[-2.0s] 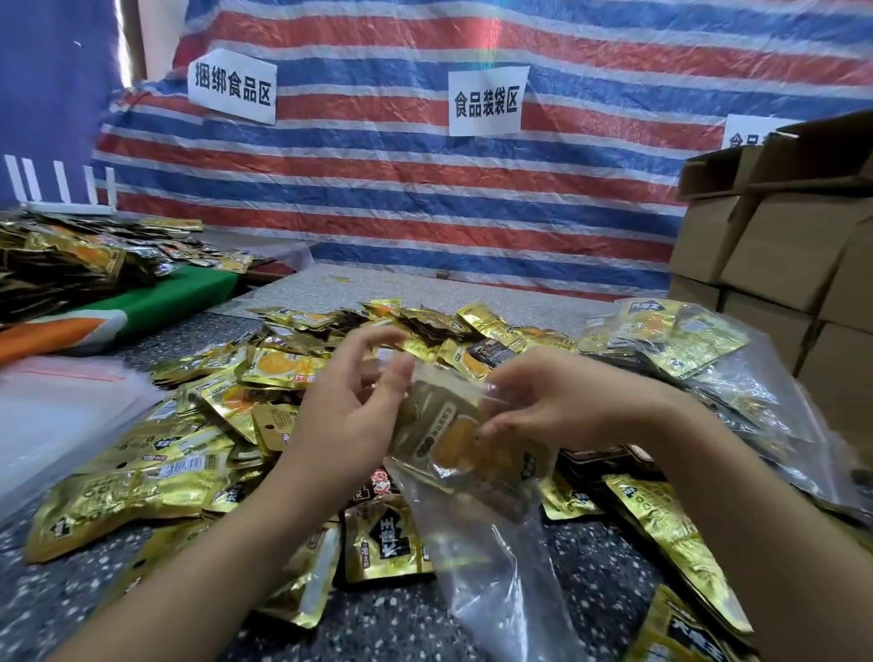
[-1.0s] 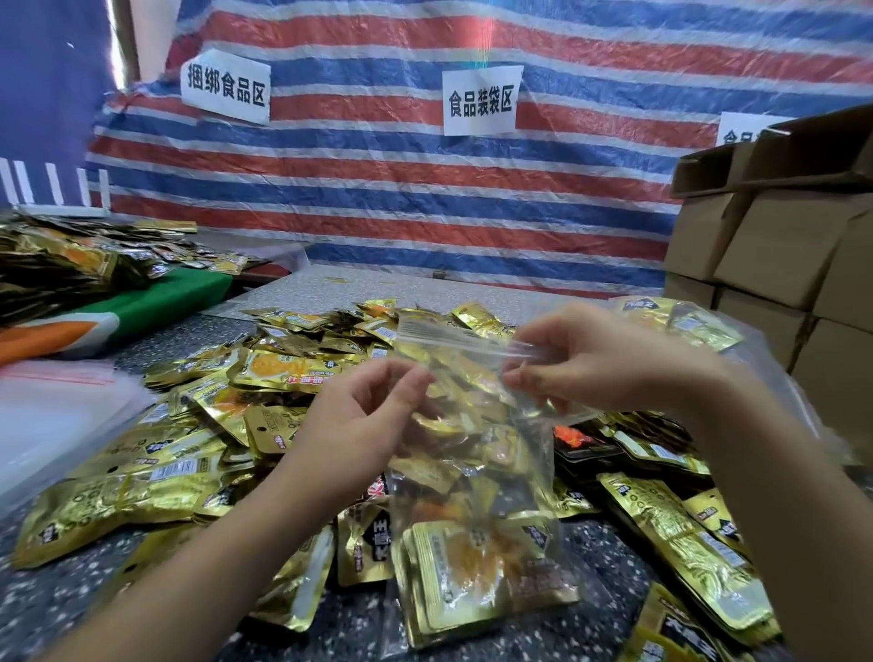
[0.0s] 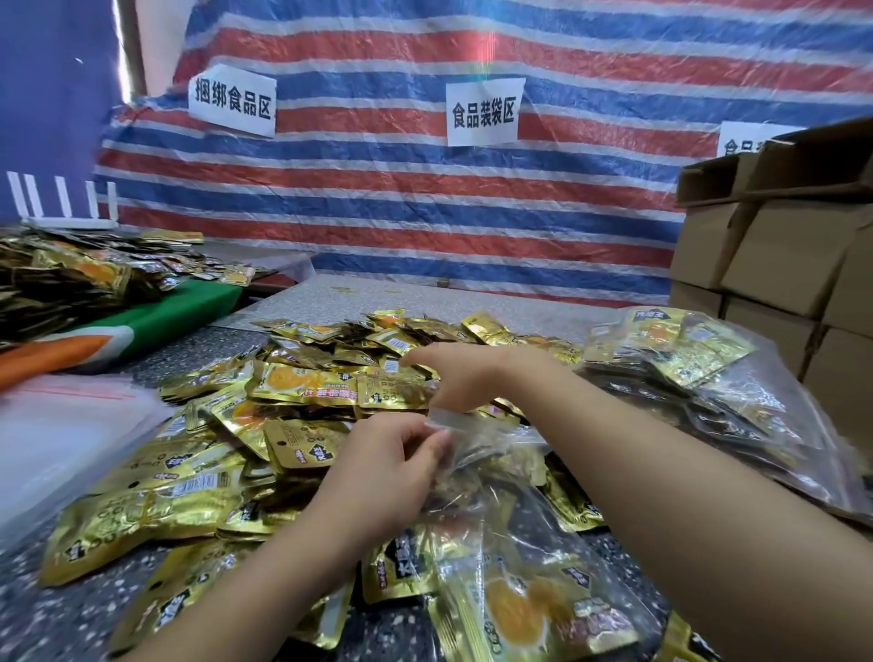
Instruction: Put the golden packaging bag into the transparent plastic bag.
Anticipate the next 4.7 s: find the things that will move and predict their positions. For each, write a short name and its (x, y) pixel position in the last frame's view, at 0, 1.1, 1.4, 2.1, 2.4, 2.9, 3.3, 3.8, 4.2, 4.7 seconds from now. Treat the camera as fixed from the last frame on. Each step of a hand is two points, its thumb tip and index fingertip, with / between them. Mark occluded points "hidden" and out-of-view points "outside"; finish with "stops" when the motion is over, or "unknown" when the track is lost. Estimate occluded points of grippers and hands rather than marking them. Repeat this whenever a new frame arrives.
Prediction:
transparent zip plastic bag: (518, 546) (516, 546) (511, 537) (513, 533) (518, 526) (515, 525) (515, 529) (513, 528) (528, 538) (536, 549)
golden packet bundle with black logo and barcode: (394, 390) (405, 382) (497, 319) (564, 301) (543, 295) (559, 272) (516, 356) (498, 392) (525, 422) (519, 475)
left hand: (447, 429)/(458, 457) (448, 430)/(451, 463) (439, 415)/(456, 440) (443, 408)/(449, 438) (448, 403)/(452, 438) (442, 399)/(453, 421) (441, 396)/(449, 419) (433, 395)/(453, 414) (447, 400)/(469, 433) (469, 419)/(503, 437)
right hand: (431, 405)/(396, 359) (412, 401)/(413, 379) (502, 297)/(469, 310) (583, 290)/(555, 284) (559, 289)/(534, 278) (585, 260)/(554, 247) (524, 354)/(506, 317) (493, 396)/(474, 356) (514, 416)/(498, 395) (507, 472)/(514, 459)

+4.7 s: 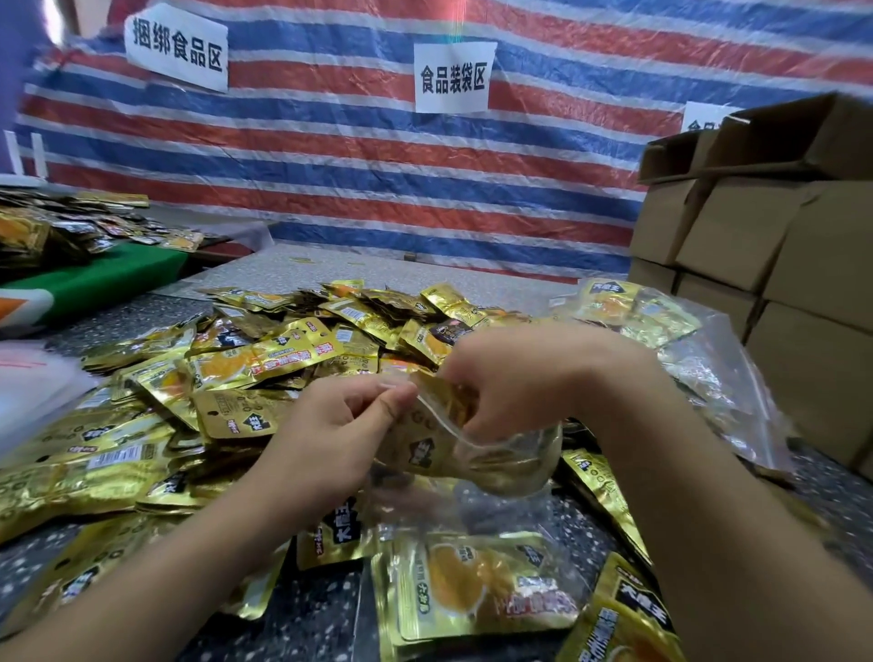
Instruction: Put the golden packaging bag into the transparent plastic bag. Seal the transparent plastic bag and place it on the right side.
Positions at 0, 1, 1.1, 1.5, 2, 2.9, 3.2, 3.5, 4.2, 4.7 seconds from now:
transparent zip plastic bag: (471, 512) (454, 480) (451, 479) (454, 479) (459, 476) (452, 494) stops
golden packet bundle with orange picture: (475, 584) (467, 573) (464, 574) (464, 576) (468, 568) (468, 574) stops
golden packet bundle with black logo and barcode: (461, 440) (444, 477) (440, 476) (443, 479) (443, 476) (439, 482) stops
left hand: (408, 382)/(442, 400) (408, 415)/(418, 409) (403, 411)/(416, 407) (366, 344)/(392, 363) (398, 333)/(412, 350) (387, 350)/(399, 357) (386, 352)/(398, 359) (388, 355)/(398, 361) (384, 352)/(397, 361) (383, 340)/(400, 354)
right hand: (450, 438)/(456, 424) (450, 354)/(460, 341) (440, 342)/(452, 318) (440, 344)/(461, 358) (447, 343)/(476, 360) (399, 351)/(408, 363) (399, 354)/(407, 362) (392, 356)/(403, 365) (392, 354)/(402, 367) (392, 345)/(401, 359)

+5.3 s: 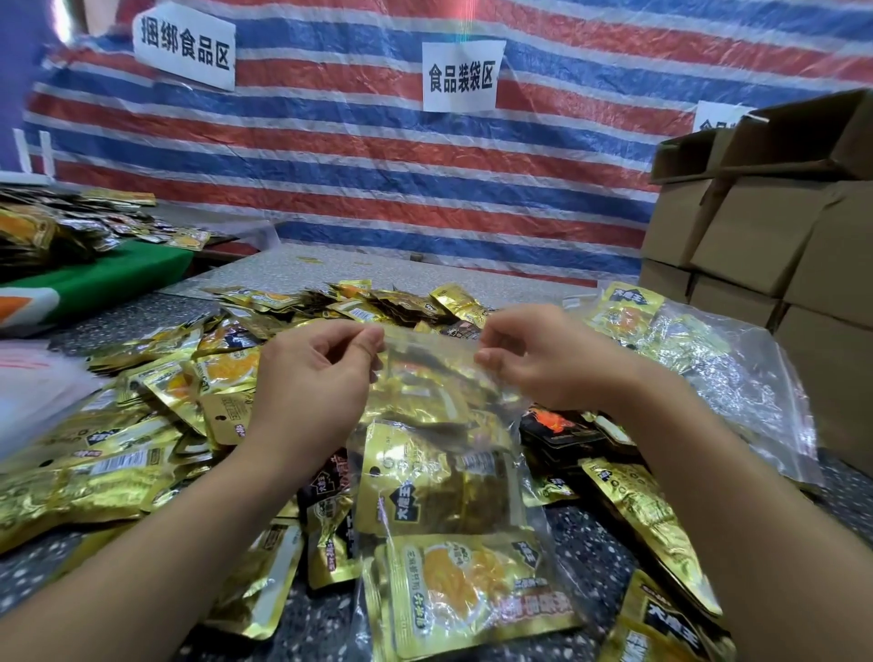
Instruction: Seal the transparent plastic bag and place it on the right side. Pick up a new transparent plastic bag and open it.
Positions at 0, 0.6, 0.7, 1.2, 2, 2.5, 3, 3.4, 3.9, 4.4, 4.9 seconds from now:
transparent zip plastic bag: (450, 489) (475, 492) (495, 495) (500, 491) (469, 407) (636, 322) (672, 339) stops
golden packet bundle with orange picture: (471, 591) (470, 591) (467, 589) (471, 587) (468, 492) hidden hidden hidden hidden hidden hidden
golden packet bundle with black logo and barcode: (436, 485) (437, 482) (438, 480) (445, 477) (426, 409) hidden hidden hidden hidden hidden hidden
transparent zip plastic bag: (33, 388) (33, 388) (33, 388) (33, 388) (33, 388) (33, 388) (33, 388) (33, 388) (33, 388) (33, 388) outside
left hand: (375, 321)/(392, 340) (372, 318)/(386, 336) (372, 318)/(385, 338) (413, 360)/(416, 374) (400, 375)/(405, 376) (376, 332)/(388, 354) (386, 337)/(404, 368) (383, 349)/(398, 376) (381, 335)/(384, 411) (215, 276)/(197, 335) (33, 412)/(2, 419)
right hand: (471, 351)/(487, 368) (514, 351)/(531, 368) (516, 350)/(532, 368) (522, 343)/(533, 364) (480, 404)/(504, 421) (586, 312)/(556, 334) (572, 321)/(554, 335) (589, 318)/(588, 331) (497, 322)/(498, 353) (472, 330)/(487, 376) (456, 354)/(465, 380)

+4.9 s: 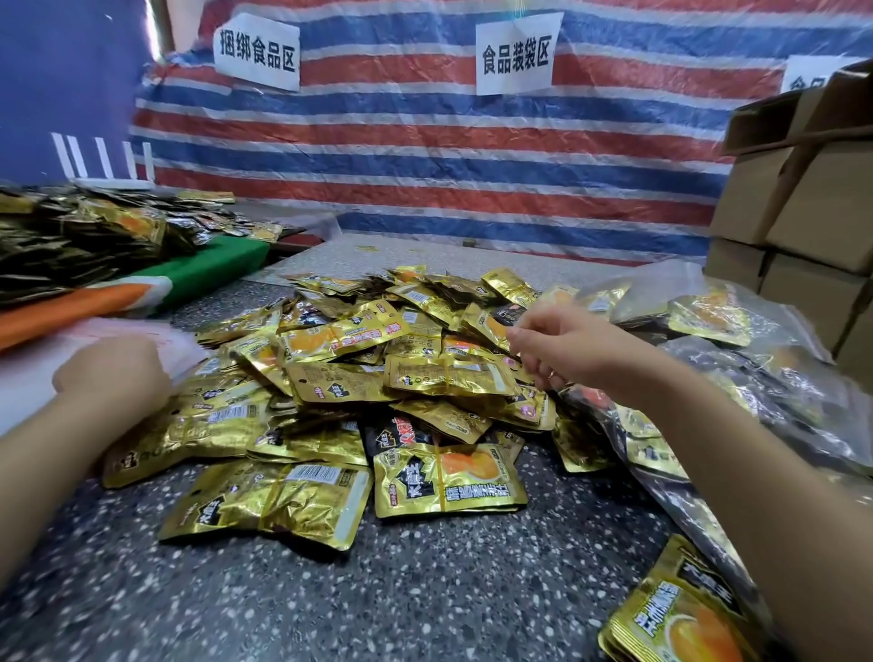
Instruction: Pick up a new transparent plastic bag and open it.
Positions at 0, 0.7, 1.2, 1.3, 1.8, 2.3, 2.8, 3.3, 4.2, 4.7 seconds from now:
transparent zip plastic bag: (61, 366) (47, 370) (234, 317) (298, 332) (437, 341) (658, 217) (548, 327) (547, 319) (526, 353) (573, 400)
left hand: (162, 374)/(140, 379) (166, 345)/(140, 365) (334, 280)/(327, 298) (402, 286)/(397, 307) (526, 367)/(530, 357) (514, 350)/(502, 341) (501, 373)/(491, 382) (514, 389)/(473, 390) (453, 339)/(461, 363) (546, 407)/(523, 385)
right hand: (503, 330)/(511, 354) (503, 337)/(513, 369) (503, 336)/(510, 366) (503, 329)/(509, 364) (525, 313)/(525, 358) (630, 225)/(621, 235) (491, 361)/(495, 373) (481, 367)/(478, 375) (534, 330)/(549, 340) (539, 323)/(551, 335)

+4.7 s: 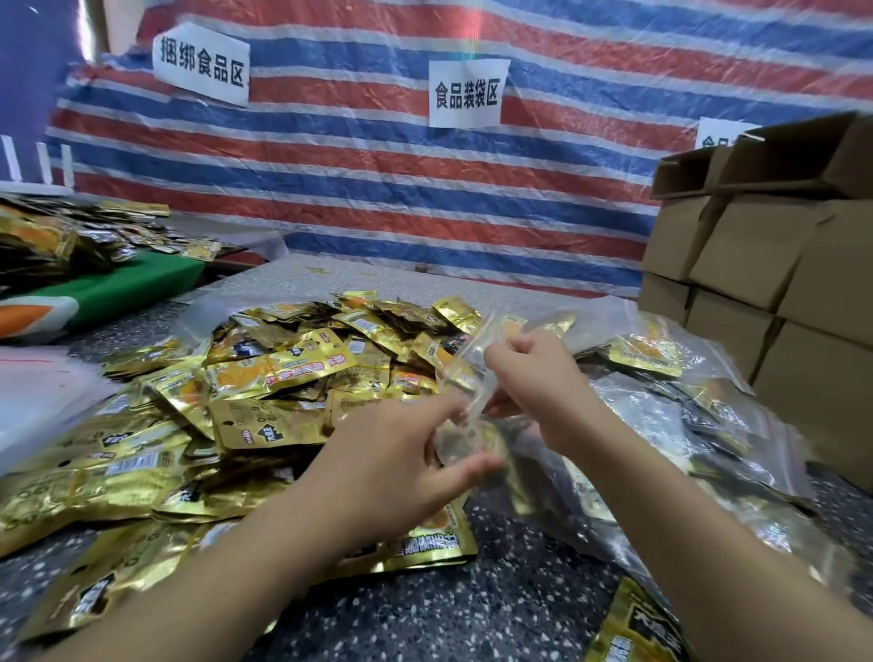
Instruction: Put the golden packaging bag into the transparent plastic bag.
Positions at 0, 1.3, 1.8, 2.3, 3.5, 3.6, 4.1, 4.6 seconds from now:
transparent zip plastic bag: (525, 450) (502, 517) (500, 510) (497, 511) (494, 520) (490, 521) (483, 523) (455, 519)
golden packet bundle with red lettering: (368, 408) (413, 403) (407, 399) (456, 356) (480, 334) (468, 354) (463, 389) (468, 385)
left hand: (497, 453)/(473, 426) (400, 400)/(361, 431) (403, 405)/(371, 439) (404, 397)/(382, 429) (405, 382)/(397, 411) (399, 375)/(394, 405) (409, 390)/(401, 363) (395, 352)/(412, 380)
right hand: (489, 358)/(501, 372) (424, 430)/(405, 382) (414, 416)/(394, 394) (481, 360)/(488, 345) (490, 319)/(486, 291) (470, 346)/(465, 301) (456, 371)/(452, 345) (463, 365)/(456, 334)

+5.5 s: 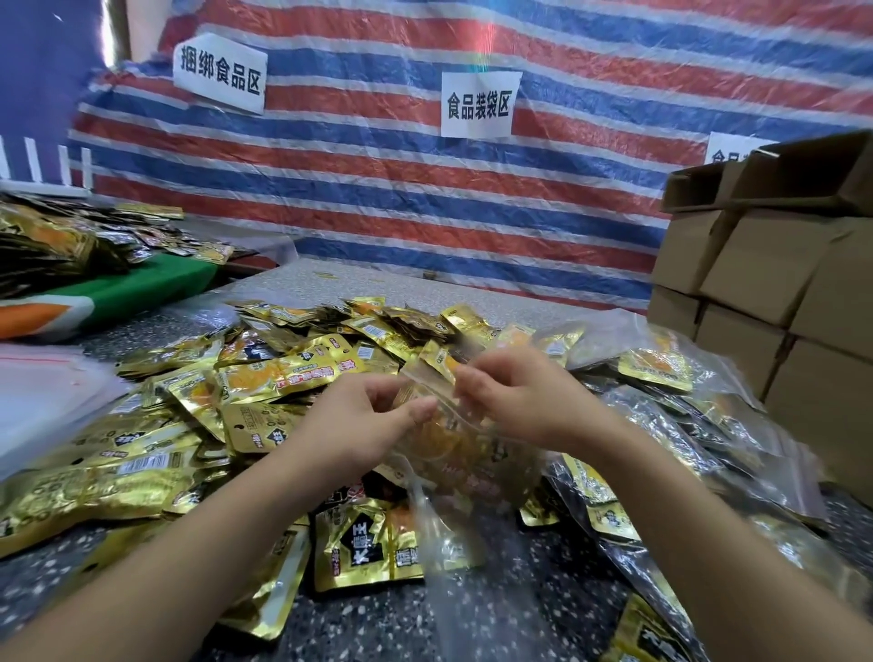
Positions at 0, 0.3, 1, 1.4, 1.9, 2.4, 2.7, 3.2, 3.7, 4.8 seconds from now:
transparent zip plastic bag: (475, 525) (442, 527) (442, 487) (435, 481) (429, 504) (438, 509) (438, 511) (437, 510) (435, 512) (429, 520)
golden packet bundle with red lettering: (467, 444) (452, 441) (436, 490) (419, 540) (421, 561) (424, 583) (424, 586) stops
golden packet bundle with red-orange picture: hidden hidden hidden hidden hidden hidden hidden hidden (474, 375) (427, 366)
left hand: (439, 396)/(438, 410) (424, 376)/(428, 395) (429, 361)/(452, 387) (412, 346)/(438, 371) (410, 344)/(432, 379) (410, 366)/(422, 386) (412, 376)/(424, 393) (412, 376)/(424, 395) (408, 368)/(422, 392) (393, 363)/(417, 385)
right hand: (446, 372)/(456, 407) (456, 407)/(455, 395) (470, 340)/(477, 329) (468, 344)/(470, 339) (458, 385)/(455, 388) (489, 389)/(503, 406) (479, 418)/(488, 437) (465, 450)/(473, 443) (483, 380)/(491, 376) (468, 364)/(461, 366)

